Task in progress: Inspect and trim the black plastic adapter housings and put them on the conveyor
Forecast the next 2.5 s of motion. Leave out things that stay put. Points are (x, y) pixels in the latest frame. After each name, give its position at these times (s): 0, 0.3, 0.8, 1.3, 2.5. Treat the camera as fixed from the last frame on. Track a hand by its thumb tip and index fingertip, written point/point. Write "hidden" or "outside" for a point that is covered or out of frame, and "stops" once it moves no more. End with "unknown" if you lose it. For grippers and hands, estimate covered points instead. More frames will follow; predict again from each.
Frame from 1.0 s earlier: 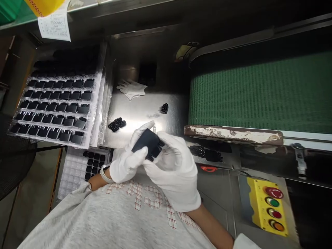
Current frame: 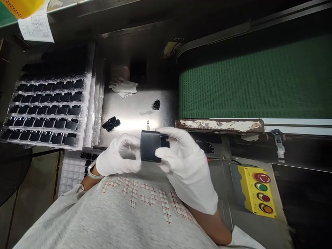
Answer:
black plastic adapter housing: (154, 146) (154, 152) (148, 154) (150, 156) (148, 159)
left hand: (144, 164)/(142, 150) (144, 151)/(140, 151) (154, 154)/(128, 162) (138, 139)/(128, 157) (140, 142)/(124, 162)
right hand: (152, 146)/(155, 134) (154, 152)/(155, 138) (150, 159)/(153, 151) (150, 159)/(156, 153) (148, 160)/(152, 153)

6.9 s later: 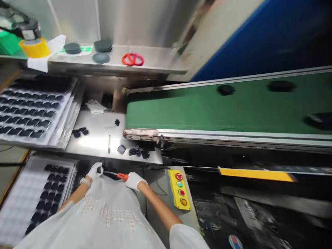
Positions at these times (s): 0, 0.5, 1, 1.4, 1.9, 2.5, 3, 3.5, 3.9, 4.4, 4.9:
black plastic adapter housing: (100, 169) (96, 165) (94, 164) (94, 164) (96, 166) (96, 165) (96, 165) (94, 162) (96, 163) (104, 159) (94, 147)
orange air blow gun with metal nozzle: hidden (121, 176) (122, 178) (120, 180) (119, 180) (118, 180) (117, 180) (117, 181) (120, 178) (153, 174) (143, 164)
left hand: (103, 157)/(106, 158) (98, 157)/(99, 157) (97, 156)/(97, 158) (94, 153)/(95, 160) (96, 158)/(97, 162) (98, 157)/(98, 160) (95, 155)/(97, 158) (96, 159)/(94, 156) (98, 156)/(97, 156) (106, 151)/(106, 153) (96, 135)/(98, 138)

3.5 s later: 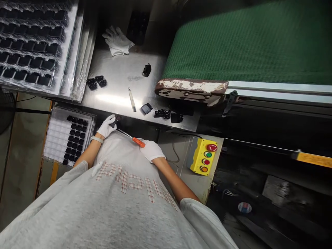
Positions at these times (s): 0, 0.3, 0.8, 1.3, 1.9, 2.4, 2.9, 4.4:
black plastic adapter housing: (114, 122) (116, 123) (126, 120) (115, 106) (101, 89) (105, 82) (108, 79) (103, 77)
orange air blow gun with metal nozzle: (139, 142) (142, 140) (183, 141) (173, 129) stops
left hand: (116, 119)/(114, 116) (118, 116)/(117, 116) (129, 111)/(129, 114) (118, 89)/(120, 93) (107, 72)/(108, 73) (108, 59)/(115, 65) unknown
right hand: (140, 147)/(140, 147) (141, 142)/(141, 142) (178, 130)/(176, 128) (161, 120)/(160, 121) (105, 93)/(101, 80) (107, 86)/(108, 73) (112, 83)/(112, 69) (102, 86)/(98, 84)

